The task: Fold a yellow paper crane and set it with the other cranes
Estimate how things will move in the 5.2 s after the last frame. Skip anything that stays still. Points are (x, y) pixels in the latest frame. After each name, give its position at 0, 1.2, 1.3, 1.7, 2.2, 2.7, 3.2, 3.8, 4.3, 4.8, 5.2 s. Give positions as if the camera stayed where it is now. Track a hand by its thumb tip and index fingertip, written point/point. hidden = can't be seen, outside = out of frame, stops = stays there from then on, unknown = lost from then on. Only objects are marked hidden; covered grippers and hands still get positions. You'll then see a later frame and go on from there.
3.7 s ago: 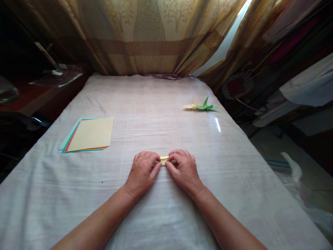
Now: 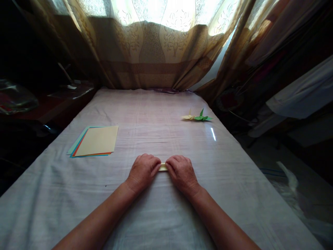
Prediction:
right hand: (166, 164)/(166, 166) (167, 167)/(164, 165) (167, 168)/(165, 167) (167, 165)/(166, 167) (167, 165)/(165, 165) (167, 165)/(166, 168) (163, 166)/(162, 168) (166, 166)/(165, 165) (172, 162)/(169, 163) (172, 161)/(169, 159) (167, 164)/(165, 165)

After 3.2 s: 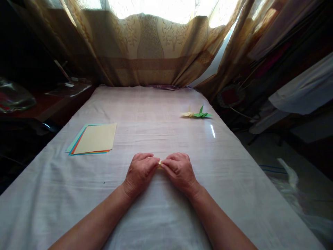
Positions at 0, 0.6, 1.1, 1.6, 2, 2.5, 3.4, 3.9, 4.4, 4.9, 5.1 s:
folded yellow origami paper: (160, 164) (161, 166) (163, 164) (164, 162) (162, 163) (161, 162) (162, 162) (158, 162) (161, 162) (168, 162) (167, 162)
left hand: (158, 164)/(160, 165) (158, 165)/(156, 169) (156, 163)/(157, 161) (159, 163)/(160, 163) (159, 163)/(159, 164) (158, 171)/(160, 166) (156, 179)/(159, 166) (157, 180)/(161, 166) (150, 183)/(153, 167) (168, 175)/(169, 161) (170, 175)/(169, 159)
right hand: (162, 164)/(160, 165) (164, 163)/(163, 163) (171, 159)/(167, 161) (170, 158)/(167, 157) (166, 161)/(163, 162) (168, 167)/(163, 166) (163, 177)/(166, 161) (159, 179)/(160, 161) (168, 175)/(169, 159) stops

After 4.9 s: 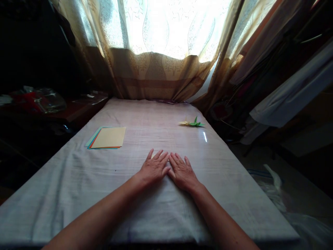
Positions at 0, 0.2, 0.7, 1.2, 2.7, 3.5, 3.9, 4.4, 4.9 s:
folded yellow origami paper: (168, 158) (167, 158) (163, 158) (160, 158) (161, 158) (166, 165) (168, 162) (170, 165) (162, 154)
left hand: (167, 166)/(168, 157) (169, 168)/(168, 157) (157, 169)/(158, 158) (152, 169)/(154, 159) (155, 170)/(157, 159) (156, 179)/(163, 173) (162, 173)/(168, 169) (168, 161)/(172, 160) (157, 154)/(159, 151)
right hand: (167, 169)/(168, 156) (167, 169)/(168, 157) (166, 166)/(169, 154) (164, 167)/(165, 156) (161, 174)/(163, 160) (170, 165)/(168, 153) (170, 161)/(165, 151) (180, 156)/(175, 149) (178, 155)/(175, 149)

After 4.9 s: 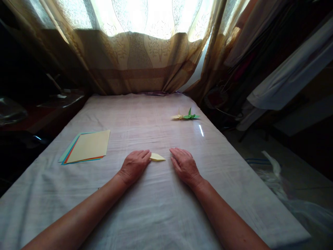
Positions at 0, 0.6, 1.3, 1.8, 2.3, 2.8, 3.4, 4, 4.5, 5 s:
left hand: (148, 158)/(150, 154) (143, 167)/(145, 154) (148, 159)/(151, 158) (148, 157)/(152, 157) (147, 158)/(154, 154) (144, 159)/(153, 155) (143, 159)/(147, 151) (144, 159)/(151, 153) (147, 160)/(151, 153) (147, 160)/(151, 155)
right hand: (172, 157)/(168, 150) (155, 176)/(157, 157) (167, 160)/(160, 155) (162, 161)/(156, 158) (157, 161)/(153, 162) (156, 153)/(154, 155) (152, 147)/(151, 150) stops

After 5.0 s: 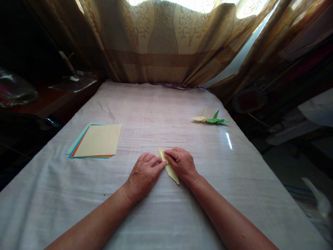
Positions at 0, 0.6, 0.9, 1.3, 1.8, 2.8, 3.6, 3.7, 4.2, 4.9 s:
folded yellow origami paper: (170, 168) (169, 168) (169, 167) (169, 167) (170, 167) (170, 167) (169, 167) (170, 166) (172, 168) (179, 158)
left hand: (162, 169)/(167, 163) (161, 170)/(167, 164) (161, 170)/(167, 163) (159, 173)/(168, 164) (160, 175)/(168, 165) (160, 173)/(166, 161) (160, 159)/(164, 155) (163, 156)/(165, 154) (164, 157)/(163, 156) (171, 161)/(170, 161)
right hand: (166, 155)/(163, 155) (167, 154)/(164, 152) (170, 160)/(169, 154) (168, 157)/(169, 153) (163, 149)/(167, 146) (167, 161)/(168, 151) (175, 168)/(177, 161) (174, 174)/(178, 168) (173, 176)/(177, 167) (180, 168)/(181, 161)

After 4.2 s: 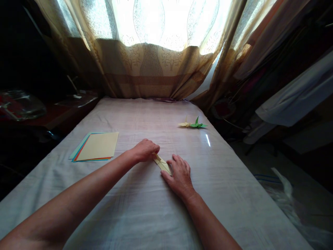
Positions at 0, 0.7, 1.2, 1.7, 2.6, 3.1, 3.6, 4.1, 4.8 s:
folded yellow origami paper: (162, 165) (166, 154) (164, 154) (160, 176) (159, 167) (157, 162) (158, 165) stops
left hand: (155, 156)/(155, 156) (160, 156)/(160, 157) (159, 155)/(161, 155) (157, 178)/(158, 174) (155, 172)/(156, 164) (159, 186)/(161, 170) stops
right hand: (164, 171)/(166, 164) (167, 160)/(168, 155) (167, 154)/(163, 155) (163, 182)/(159, 177) (163, 164)/(162, 166) (162, 164)/(161, 164) (163, 165)/(159, 164) (166, 164)/(162, 163) (164, 167)/(164, 170)

